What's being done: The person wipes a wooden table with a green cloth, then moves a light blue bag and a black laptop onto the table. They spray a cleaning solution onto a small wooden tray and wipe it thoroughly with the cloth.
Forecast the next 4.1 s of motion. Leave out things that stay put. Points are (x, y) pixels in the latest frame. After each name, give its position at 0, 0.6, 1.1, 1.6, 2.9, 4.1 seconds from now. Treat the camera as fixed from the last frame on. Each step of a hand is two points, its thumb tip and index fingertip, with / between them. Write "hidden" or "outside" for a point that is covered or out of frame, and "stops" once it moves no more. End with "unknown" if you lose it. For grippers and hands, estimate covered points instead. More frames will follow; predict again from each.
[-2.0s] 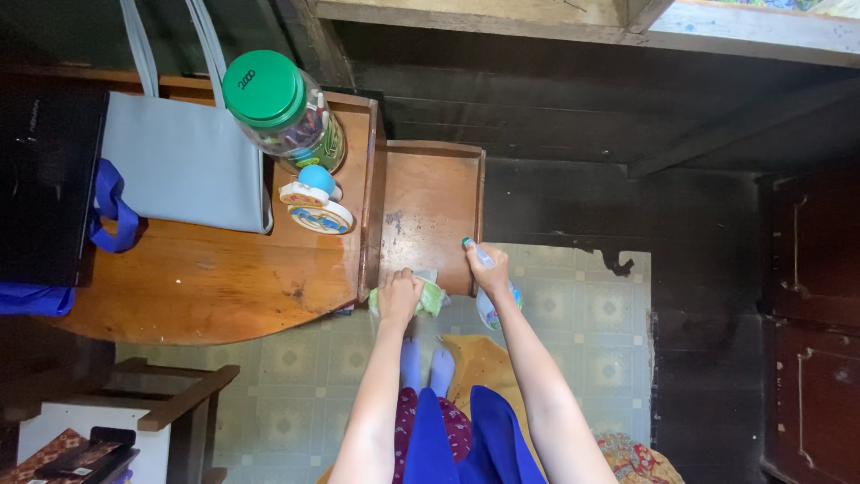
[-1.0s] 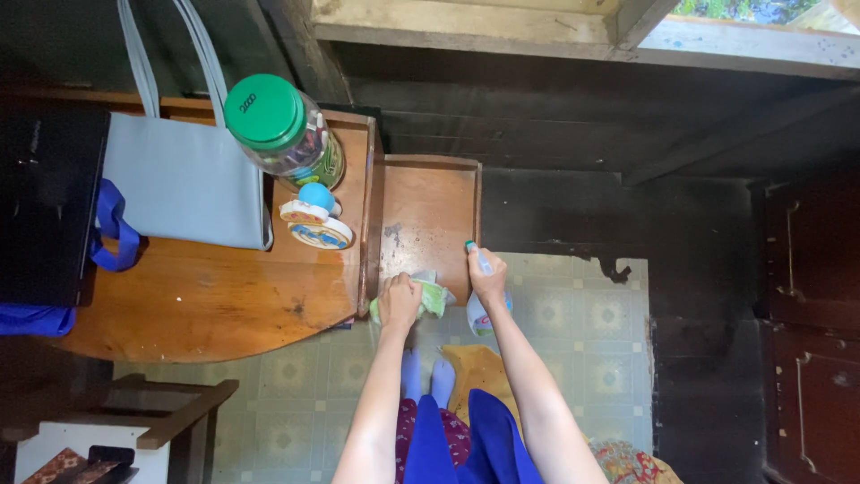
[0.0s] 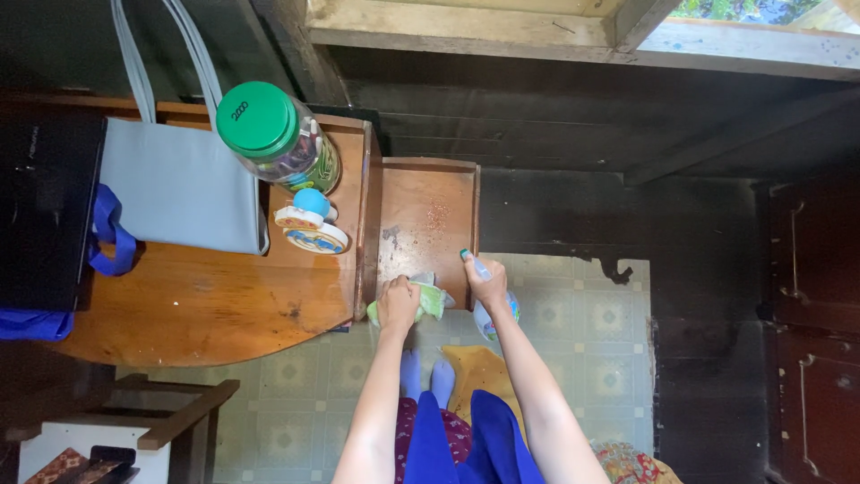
green cleaning cloth: (415, 300) (415, 303) (417, 314) (407, 336) (261, 343) (265, 359)
clear spray bottle with green nozzle: (489, 301) (488, 298) (489, 292) (482, 294) (334, 299) (331, 279)
left hand: (410, 284)/(407, 290) (410, 287)/(406, 292) (409, 295)/(405, 299) (404, 314)/(397, 316) (264, 316)/(257, 314) (270, 331)/(265, 330)
right hand: (467, 256)/(471, 276) (477, 253)/(476, 264) (480, 253)/(480, 253) (473, 273)/(481, 260) (312, 285)/(332, 251) (331, 326)/(349, 248)

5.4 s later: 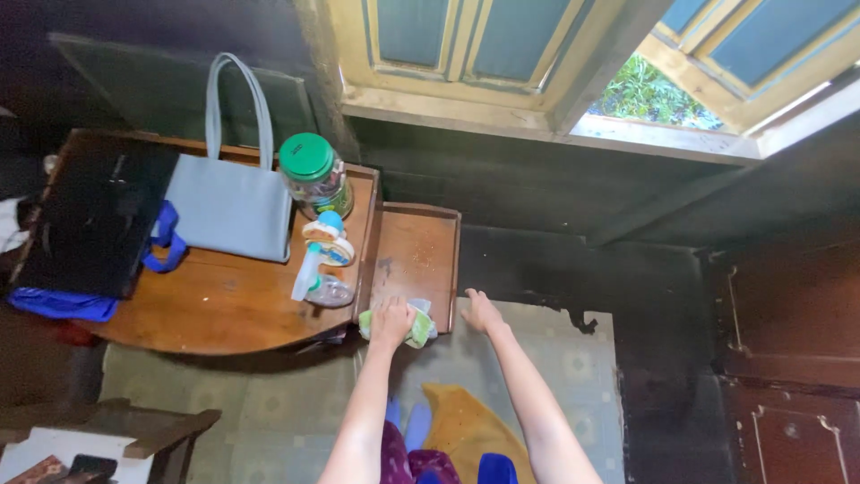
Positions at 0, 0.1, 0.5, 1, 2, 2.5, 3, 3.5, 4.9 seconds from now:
green cleaning cloth: (404, 324) (408, 311) (407, 276) (402, 276) (414, 249) (415, 278) (413, 283) (418, 275) (425, 271)
left hand: (407, 306)/(402, 304) (412, 296)/(407, 291) (400, 281)/(397, 263) (397, 299)/(407, 275) (402, 263)/(412, 247) (405, 291)/(414, 278) (403, 302)/(410, 284) (390, 284)/(394, 264) (395, 293)/(396, 273)
right hand: (463, 311)/(468, 291) (461, 300)/(465, 281) (434, 287)/(434, 268) (432, 288)/(423, 278) (420, 269)/(419, 247) (426, 294)/(422, 278) (425, 293)/(425, 286) (420, 296)/(408, 279) (429, 279)/(421, 267)

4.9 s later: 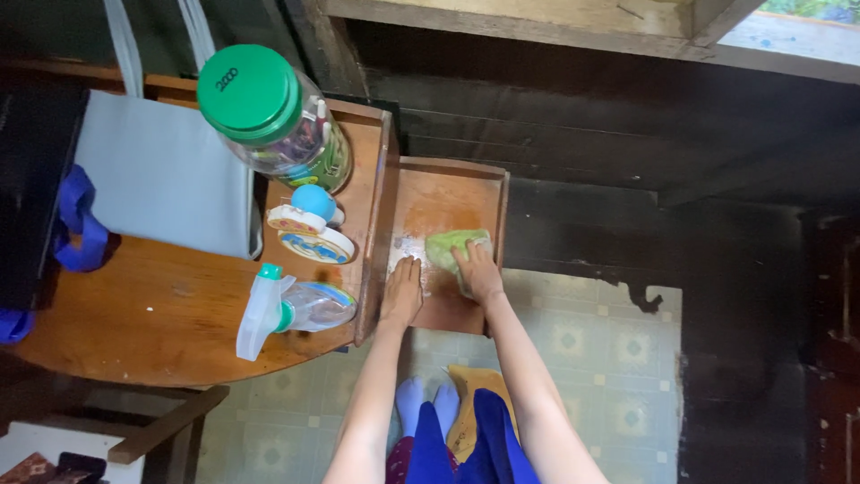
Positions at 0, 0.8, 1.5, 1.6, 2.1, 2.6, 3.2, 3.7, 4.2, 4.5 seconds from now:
green cleaning cloth: (457, 254) (478, 285) (491, 218) (492, 210) (488, 236) (484, 271) (484, 267) (483, 247) (449, 304) (451, 278)
left hand: (417, 286)/(418, 259) (411, 307)/(413, 285) (419, 285)/(424, 256) (413, 282)/(421, 253) (422, 290)/(427, 261) (411, 304)/(417, 276) (411, 306)/(414, 279) stops
right hand: (463, 266)/(453, 248) (475, 305)/(478, 287) (496, 228)/(494, 214) (497, 218)/(494, 205) (492, 249)/(491, 234) (485, 294)/(485, 274) (491, 285)/(482, 267) (484, 279)/(473, 250) (465, 331)/(444, 321) (465, 302)/(448, 288)

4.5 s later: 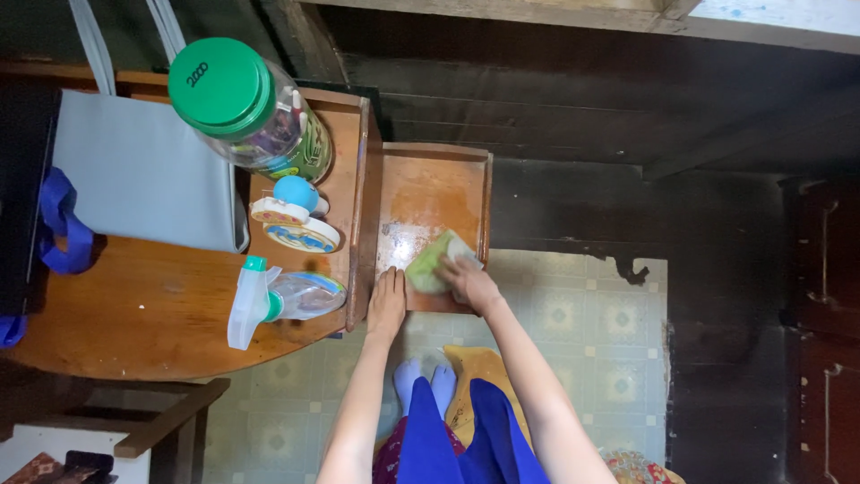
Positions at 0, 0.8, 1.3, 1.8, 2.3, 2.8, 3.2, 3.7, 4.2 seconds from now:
green cleaning cloth: (438, 262) (434, 285) (437, 242) (423, 271) (421, 265) (416, 216) (412, 238) (407, 268) (409, 267)
left hand: (399, 293)/(400, 269) (396, 295)/(397, 268) (395, 293)/(391, 262) (412, 288)/(408, 263) (413, 283)/(436, 258) (406, 226)/(425, 201) (401, 250)/(417, 228) (398, 281)/(412, 260) (404, 277)/(416, 257)
right hand: (454, 285)/(436, 273) (444, 310)/(426, 299) (445, 267)/(432, 245) (442, 278)/(441, 255) (475, 243)/(491, 216) (479, 244)/(493, 214) (478, 240)/(495, 210) (479, 241)/(492, 210) (483, 242)/(494, 217)

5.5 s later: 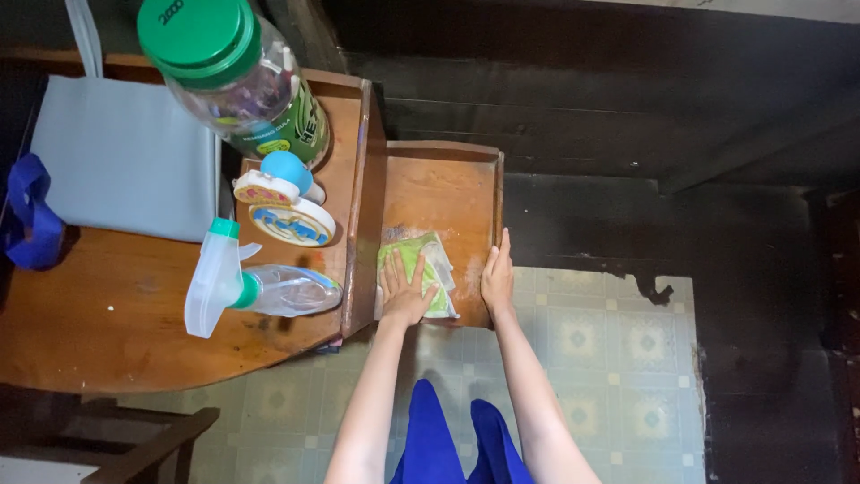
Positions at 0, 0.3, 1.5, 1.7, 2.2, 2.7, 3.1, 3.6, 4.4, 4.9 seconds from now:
green cleaning cloth: (415, 276) (419, 273) (425, 244) (424, 244) (423, 245) (425, 239) (430, 204) (433, 217) (428, 255) (430, 218)
left hand: (437, 285)/(422, 255) (437, 284)/(424, 254) (442, 253)/(432, 225) (442, 253)/(432, 226) (440, 253)/(431, 227) (440, 246)/(429, 220) (445, 212)/(435, 187) (448, 226)/(440, 203) (444, 262)/(438, 235) (443, 224)/(437, 199)
right hand: (494, 250)/(505, 228) (497, 251)/(507, 231) (498, 246)/(507, 225) (499, 246)/(508, 226) (497, 250)/(504, 232) (497, 234)/(504, 226) (500, 234)/(505, 227) (505, 230)/(507, 226) (507, 230)/(506, 228) (495, 240)/(503, 209)

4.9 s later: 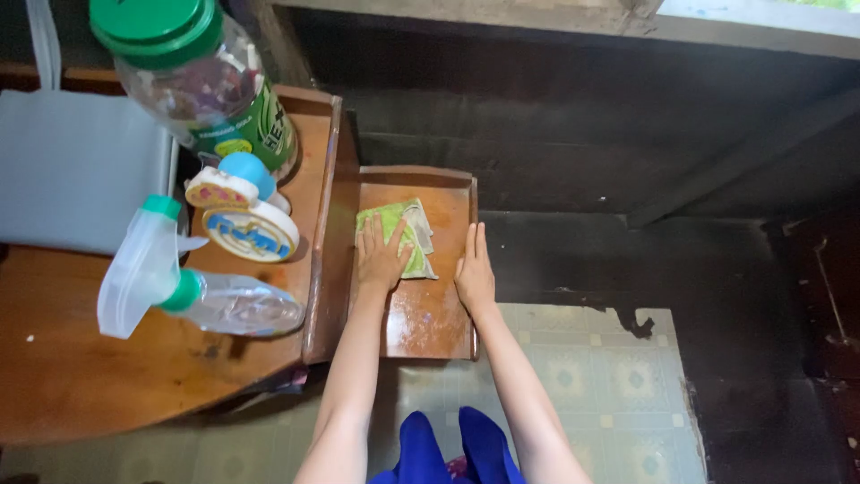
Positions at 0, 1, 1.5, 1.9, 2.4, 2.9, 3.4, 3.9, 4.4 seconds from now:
green cleaning cloth: (396, 241) (393, 263) (389, 293) (393, 279) (399, 224) (396, 223) (394, 271) (392, 277) (393, 247)
left hand: (410, 246)/(403, 221) (406, 270)/(398, 245) (406, 301)/(395, 273) (411, 285)/(398, 256) (415, 230)/(402, 205) (412, 228)/(401, 205) (410, 277)/(401, 248) (410, 285)/(400, 256) (410, 254)/(400, 228)

